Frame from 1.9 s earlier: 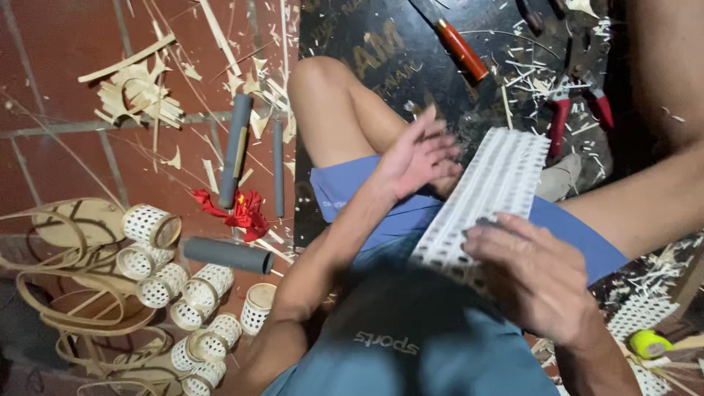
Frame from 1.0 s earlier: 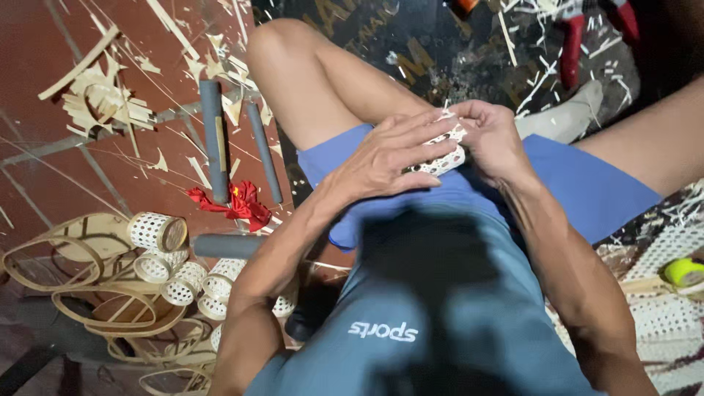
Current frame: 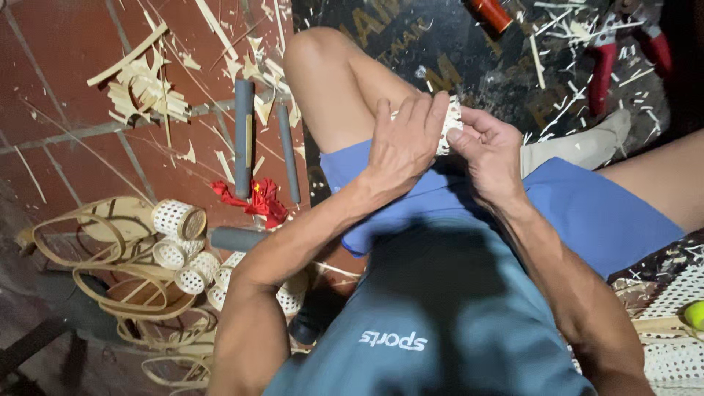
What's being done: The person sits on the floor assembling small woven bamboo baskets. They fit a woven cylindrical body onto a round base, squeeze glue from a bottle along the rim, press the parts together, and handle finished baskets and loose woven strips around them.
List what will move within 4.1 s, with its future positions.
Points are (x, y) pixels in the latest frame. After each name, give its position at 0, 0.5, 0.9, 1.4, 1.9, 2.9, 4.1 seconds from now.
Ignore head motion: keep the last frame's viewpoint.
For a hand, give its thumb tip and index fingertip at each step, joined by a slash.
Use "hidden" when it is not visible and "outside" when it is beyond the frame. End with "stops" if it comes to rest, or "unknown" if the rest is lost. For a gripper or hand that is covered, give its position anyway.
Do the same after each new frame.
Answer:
white woven cane strip: (450, 124) (445, 91) (338, 93) (307, 81) (299, 74) (299, 92) (328, 87)
bamboo ring: hidden hidden hidden hidden hidden outside (338, 74)
left hand: (434, 132)/(441, 90) (422, 104)/(428, 63) (328, 116)/(318, 67) (316, 123)/(286, 49) (318, 110)/(265, 33) (322, 126)/(261, 60) (352, 125)/(292, 53)
right hand: (451, 135)/(447, 110) (443, 117)/(441, 86) (343, 121)/(331, 107) (319, 108)/(320, 93) outside outside (355, 102)/(348, 90)

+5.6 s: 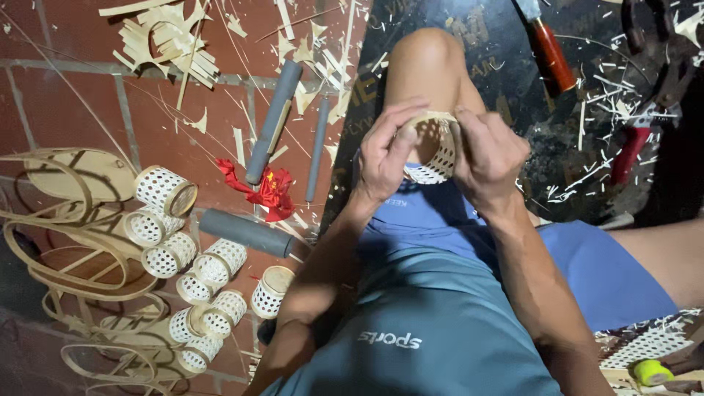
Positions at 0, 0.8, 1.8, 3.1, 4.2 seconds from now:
white woven cane strip: (430, 152) (433, 157) (538, 85) (539, 122) (544, 103)
bamboo ring: hidden hidden outside (540, 116) (545, 100)
left hand: (410, 126)/(423, 110) (415, 122)/(430, 107) (535, 126)/(538, 111) (522, 108)/(521, 82) (550, 68)/(554, 59)
right hand: (452, 123)/(459, 111) (461, 134)/(459, 124) outside (578, 114)/(585, 103) (585, 86)/(584, 80)

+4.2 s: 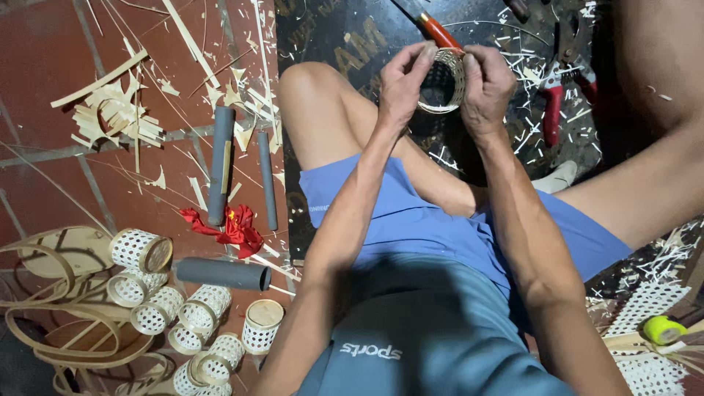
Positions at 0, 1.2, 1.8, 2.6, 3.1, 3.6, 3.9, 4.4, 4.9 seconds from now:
white woven cane strip: (440, 81) (454, 113) (454, 111) (443, 147) (440, 142) (437, 143) (437, 141) (428, 137) (429, 138)
bamboo ring: (440, 78) (455, 104) (456, 95) (444, 131) (442, 128) (438, 130) (438, 129) (429, 125) (430, 114)
left hand: (432, 48)/(436, 39) (445, 111)/(430, 76) (435, 87)/(436, 82) (448, 156)/(449, 99) (439, 144)/(444, 99) (441, 135)/(442, 106) (435, 140)/(444, 102) (419, 134)/(432, 99) (422, 118)/(416, 113)
right hand: (468, 57)/(467, 51) (466, 108)/(476, 78) (466, 101)/(472, 75) (464, 154)/(462, 92) (463, 148)/(460, 97) (451, 146)/(452, 95) (452, 147)/(452, 92) (446, 139)/(446, 106) (445, 120)/(450, 117)

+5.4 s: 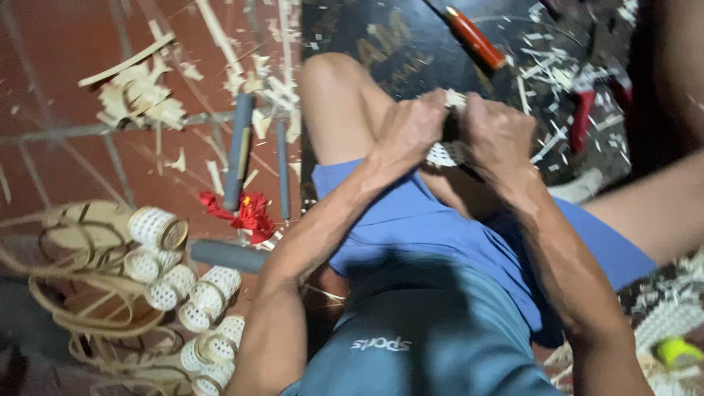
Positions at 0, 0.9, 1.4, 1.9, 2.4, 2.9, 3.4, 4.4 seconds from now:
white woven cane strip: (449, 132) (469, 116) (486, 103) (464, 212) (477, 138) (479, 114) (471, 114) (484, 119)
bamboo ring: hidden hidden hidden (438, 266) (501, 94) hidden hidden hidden
bamboo ring: (453, 105) (477, 80) (497, 59) (486, 165) hidden hidden hidden hidden
left hand: (440, 113)/(438, 111) (443, 73)/(449, 37) (456, 108)/(471, 79) (443, 215)/(467, 201) (454, 128)/(468, 98) (464, 90)/(460, 91) (456, 88)/(455, 86) (470, 110)/(461, 80)

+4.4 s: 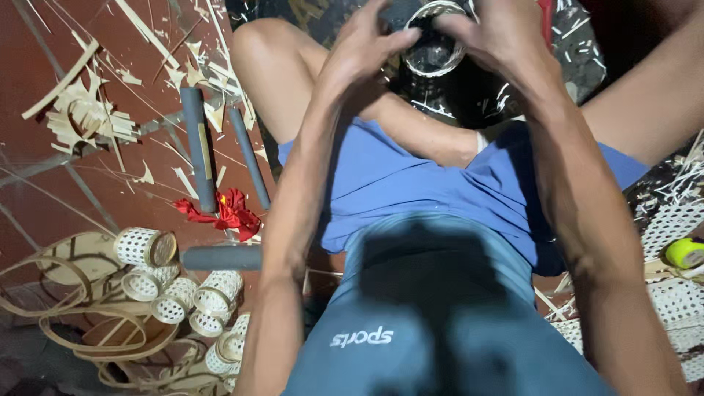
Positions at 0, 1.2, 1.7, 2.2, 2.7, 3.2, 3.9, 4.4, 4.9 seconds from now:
white woven cane strip: (433, 42) (434, 43) (443, 25) (432, 29) (440, 28) (437, 29) (439, 34) (437, 39) (429, 44)
bamboo ring: hidden hidden (416, 14) (433, 22) (440, 26) (437, 27) (441, 26) hidden hidden
left hand: (416, 35)/(399, 4) (410, 20)/(418, 5) (412, 48)/(412, 32) (413, 41)/(400, 17) (414, 42)/(405, 40) (414, 42)/(404, 38) outside outside outside

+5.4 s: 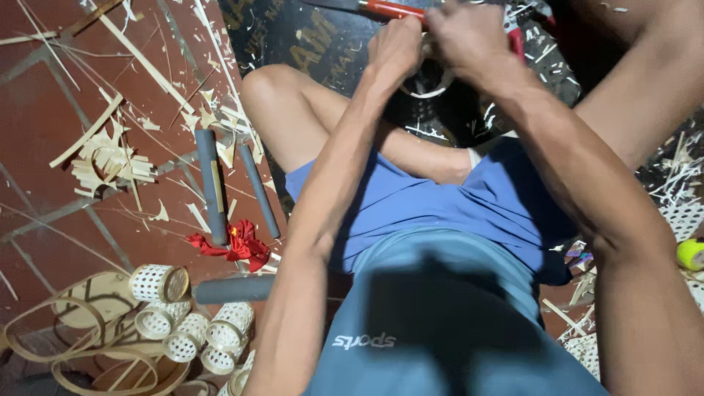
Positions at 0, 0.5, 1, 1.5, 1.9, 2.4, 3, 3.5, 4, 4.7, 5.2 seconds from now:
white woven cane strip: (427, 73) (431, 63) (432, 63) (434, 65) (435, 66) (434, 66) (428, 49) (430, 54) (422, 72) (420, 83) (422, 74)
bamboo ring: hidden (429, 60) (432, 62) (434, 63) (434, 65) (433, 64) (431, 48) (437, 91) (422, 69) (421, 81) (421, 72)
left hand: (433, 38)/(413, 28) (410, 43)/(408, 47) (409, 81)/(400, 73) (412, 77)/(404, 76) (411, 70)/(408, 70) (408, 70)/(408, 68) (410, 60)/(408, 43) (411, 89)/(410, 78) (403, 58)/(401, 48) (402, 65)/(400, 64) (406, 58)/(396, 49)
right hand: (432, 43)/(440, 17) (440, 33)/(439, 30) (457, 65)/(465, 59) (472, 44)/(476, 32) (460, 44)/(459, 48) (451, 46)/(455, 38) (459, 47)/(458, 37) (461, 78)/(468, 74) (428, 46)/(436, 34) (426, 58)/(432, 56) (435, 55)/(436, 32)

